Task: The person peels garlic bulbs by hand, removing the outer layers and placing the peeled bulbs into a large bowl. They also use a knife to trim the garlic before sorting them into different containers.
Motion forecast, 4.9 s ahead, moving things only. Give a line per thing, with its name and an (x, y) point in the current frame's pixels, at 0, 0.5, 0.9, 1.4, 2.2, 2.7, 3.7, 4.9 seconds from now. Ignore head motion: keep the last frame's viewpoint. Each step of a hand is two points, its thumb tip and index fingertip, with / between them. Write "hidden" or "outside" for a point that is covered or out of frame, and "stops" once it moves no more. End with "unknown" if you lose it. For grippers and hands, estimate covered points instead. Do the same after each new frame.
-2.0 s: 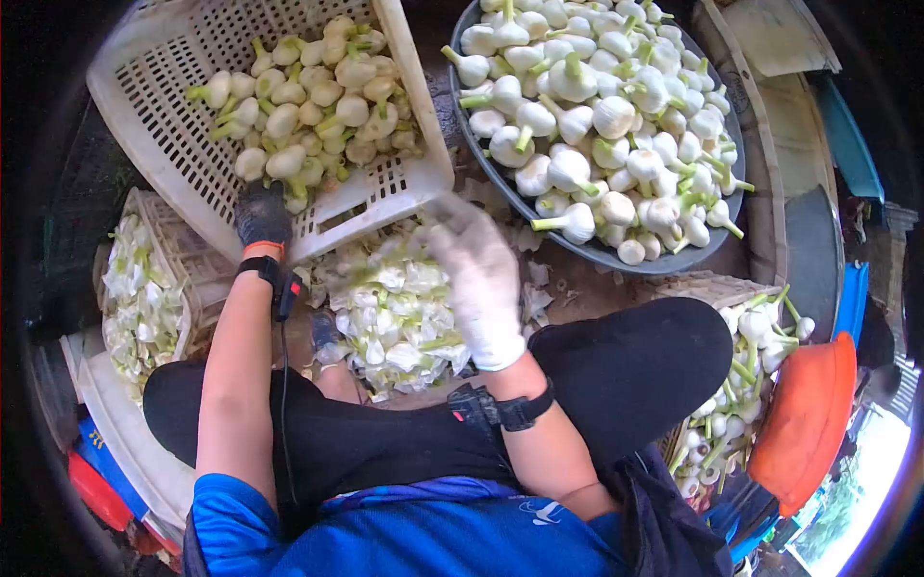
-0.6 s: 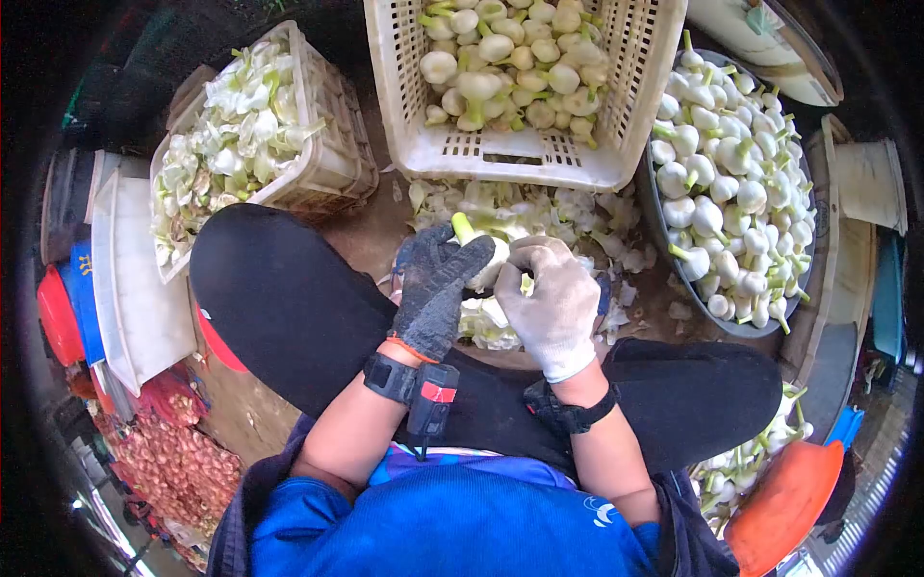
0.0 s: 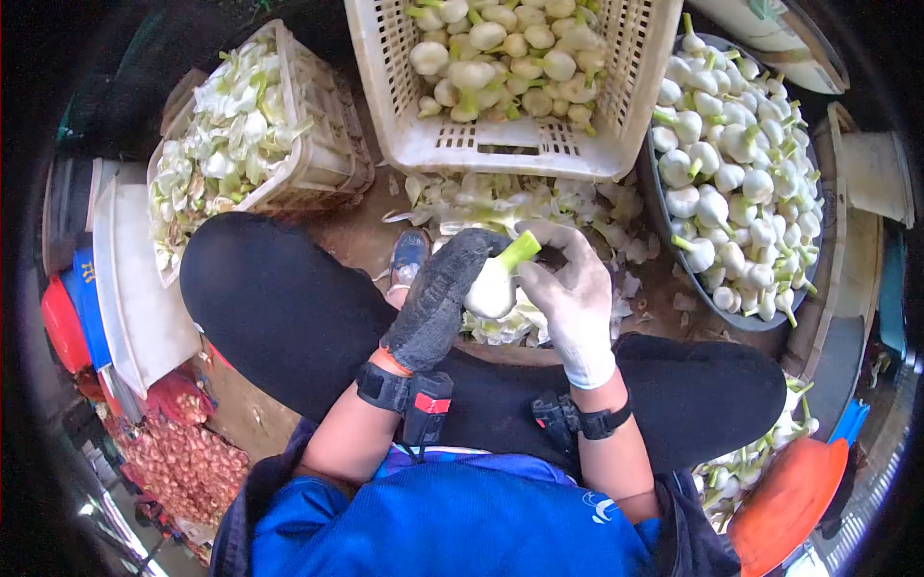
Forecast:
garlic bulb with green stem: (492, 286) (455, 246) (500, 281) (505, 270) (474, 255) (440, 236) (758, 278) (328, 272)
left hand: (487, 265)/(502, 242) (435, 220)/(468, 220) (511, 294)/(503, 248) (521, 295)/(507, 230) (507, 288)/(491, 241) (400, 200)/(459, 207) (508, 225)/(512, 211) (344, 327)/(294, 232)
right hand: (528, 273)/(528, 238) (560, 365)/(551, 354) (524, 302)/(528, 250) (544, 270)/(540, 263) (539, 275)/(530, 267) (542, 308)/(549, 277) (757, 281)/(778, 283) (367, 305)/(350, 283)

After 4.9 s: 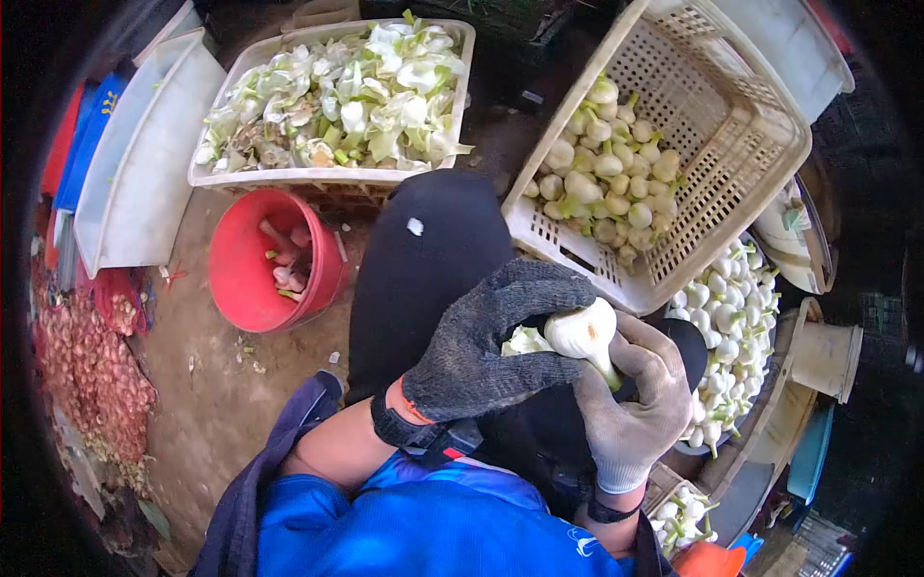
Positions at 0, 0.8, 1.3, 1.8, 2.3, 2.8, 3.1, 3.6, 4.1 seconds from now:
garlic bulb with green stem: (582, 330) (411, 321) (324, 313) (280, 235) (291, 425) (302, 383) (314, 399) (316, 403) (290, 404)
metal cleaver: hidden hidden hidden hidden (305, 278) (456, 323) (380, 427) (339, 456) (485, 286)
left hand: (575, 370)/(581, 294) (594, 366)/(597, 346) (316, 290)/(321, 262) (288, 230)/(286, 233) (340, 446)/(331, 380) (317, 427)/(311, 337) (290, 356)/(326, 373) (267, 370)/(297, 348) (247, 362)/(263, 355)
right hand: (583, 360)/(611, 348) (712, 433)/(720, 424) (445, 433)/(446, 394) (411, 352)/(405, 326) (324, 310)/(294, 330) (397, 433)/(385, 377) (424, 422)/(421, 408) (397, 441)/(398, 425) (417, 383)/(422, 370)

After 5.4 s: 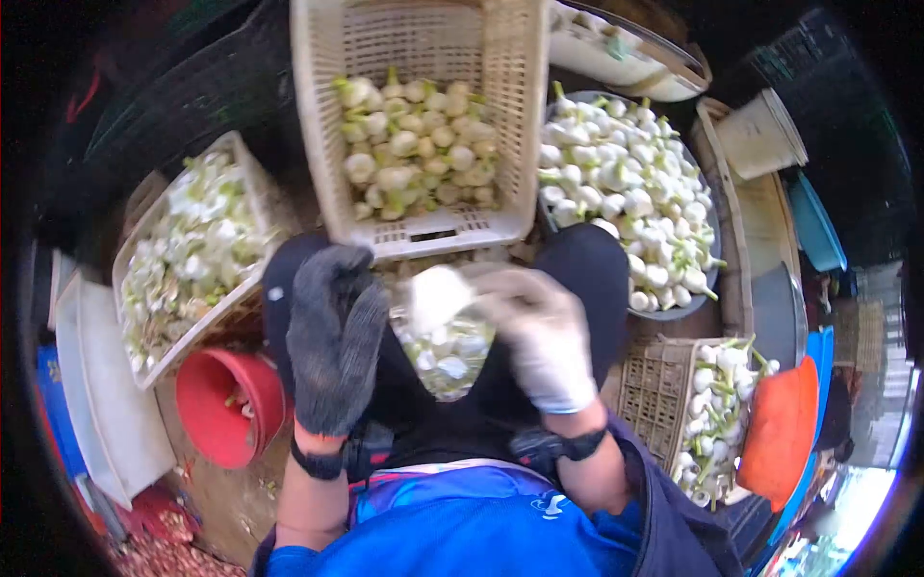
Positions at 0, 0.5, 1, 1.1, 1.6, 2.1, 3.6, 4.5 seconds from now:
large garlic bulb with green stem: hidden (396, 177) (473, 243) (469, 256) (464, 323) (458, 338) (450, 329) (459, 320)
left hand: (365, 292)/(349, 259) (411, 166)/(404, 169) (487, 256)/(474, 221) (461, 259)/(458, 237) (461, 313)/(458, 292) (435, 304)/(459, 295) (413, 278)/(448, 276) (430, 300)/(425, 287)
right hand: (490, 302)/(485, 288) (695, 310)/(697, 310) (530, 236)/(529, 225) (519, 255)/(519, 244) (494, 325)/(500, 323) (579, 256)/(584, 251) (463, 295)/(457, 280) (461, 339)/(446, 291)

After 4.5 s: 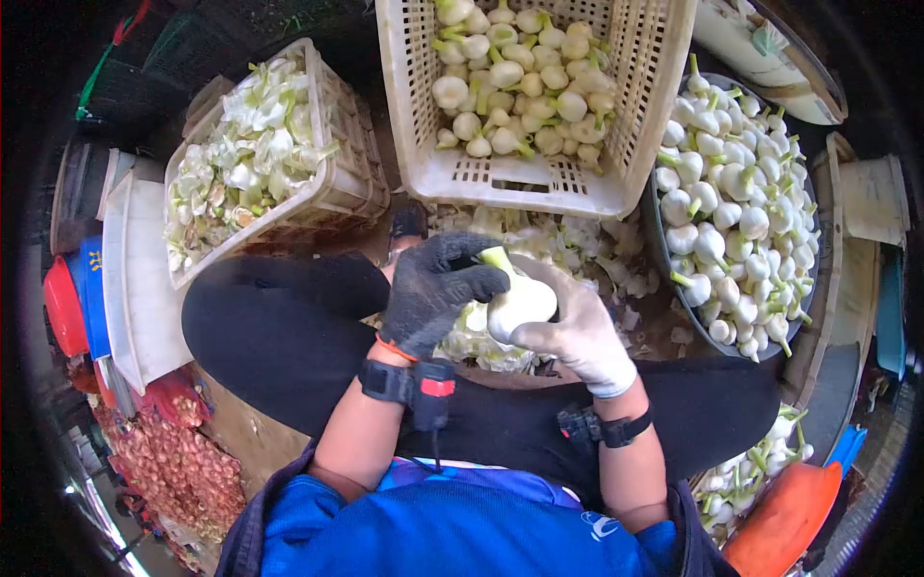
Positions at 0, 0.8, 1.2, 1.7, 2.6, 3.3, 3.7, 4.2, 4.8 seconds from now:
large garlic bulb with green stem: (521, 306) (585, 276) (628, 288) (519, 256) (520, 270) (571, 282) (708, 252) hidden hidden
left hand: (493, 273)/(492, 254) (530, 299)/(512, 264) (464, 252)/(467, 257) (523, 289)/(510, 223) (525, 312)/(504, 234) (517, 281)/(522, 252) (540, 281)/(534, 271) (515, 164)/(523, 144) (526, 149)/(555, 172)
right hand: (516, 334)/(517, 264) (570, 289)/(599, 214) (669, 275)/(607, 236) (589, 278)/(590, 263) (574, 296)/(580, 281) (611, 284)/(584, 228) (756, 276)/(710, 227) (634, 230)/(618, 207) (615, 223)/(618, 211)

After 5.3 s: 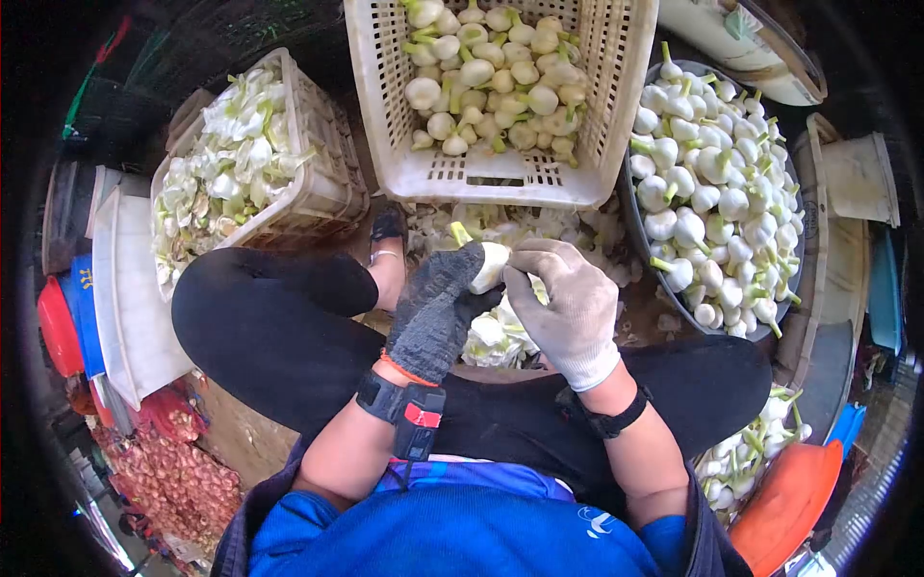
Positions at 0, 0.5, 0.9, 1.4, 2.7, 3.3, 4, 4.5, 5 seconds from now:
garlic bulb with green stem: (485, 265) (442, 349) (440, 347) (479, 310) (519, 340) (753, 202) hidden hidden hidden
garlic bulb with green stem: hidden hidden hidden hidden hidden hidden hidden (505, 270) (472, 294)
left hand: (470, 262)/(481, 252) (417, 330)/(463, 315) (451, 374)/(456, 321) (467, 276)/(492, 277) (454, 318)/(465, 300) (480, 327)/(484, 290) (478, 141)/(474, 139) (493, 270)/(493, 246) (472, 292)/(473, 269)
right hand: (517, 271)/(524, 266) (614, 215)/(622, 216) (470, 342)/(474, 327) (504, 307)/(512, 278) (515, 369)/(512, 283) (765, 251)/(750, 215) (548, 235)/(543, 222) (536, 278)/(545, 263) (499, 304)/(505, 296)

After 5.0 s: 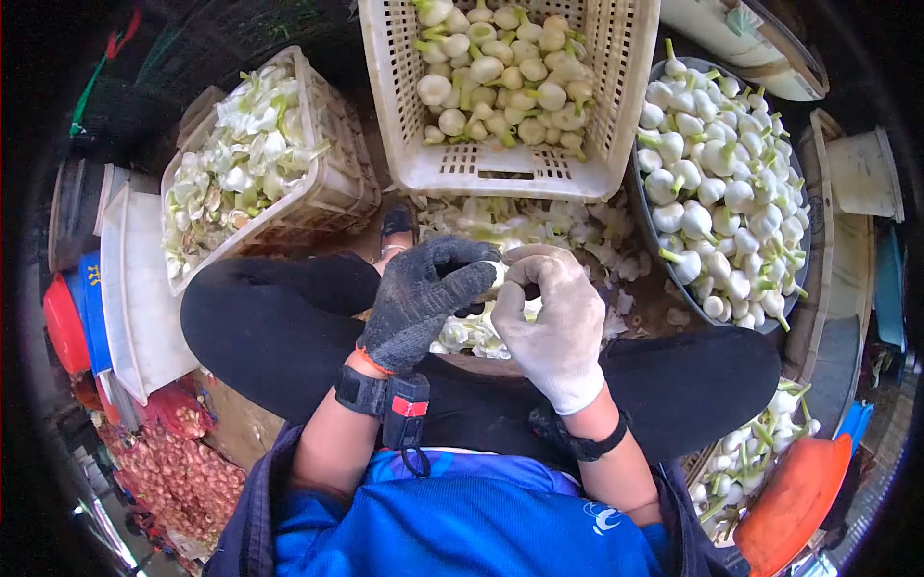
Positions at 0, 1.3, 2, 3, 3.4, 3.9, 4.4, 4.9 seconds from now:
garlic bulb with green stem: (487, 277) hidden (451, 213) (605, 255) hidden hidden hidden hidden
garlic bulb with green stem: hidden hidden hidden hidden hidden (487, 116) (536, 230) (495, 287)
left hand: (486, 275)/(486, 254) (479, 304)/(494, 287) (441, 213)/(431, 200) (453, 269)/(460, 245) (496, 203)/(482, 186) (487, 104)/(490, 115) (517, 250)/(525, 215) (468, 297)/(488, 266)
right hand: (513, 286)/(519, 278) (492, 377)/(497, 377) (558, 321)/(554, 312) (597, 295)/(603, 259) (650, 228)/(640, 201) (556, 226)/(556, 211) (568, 244)/(575, 227) (516, 299)/(518, 291)

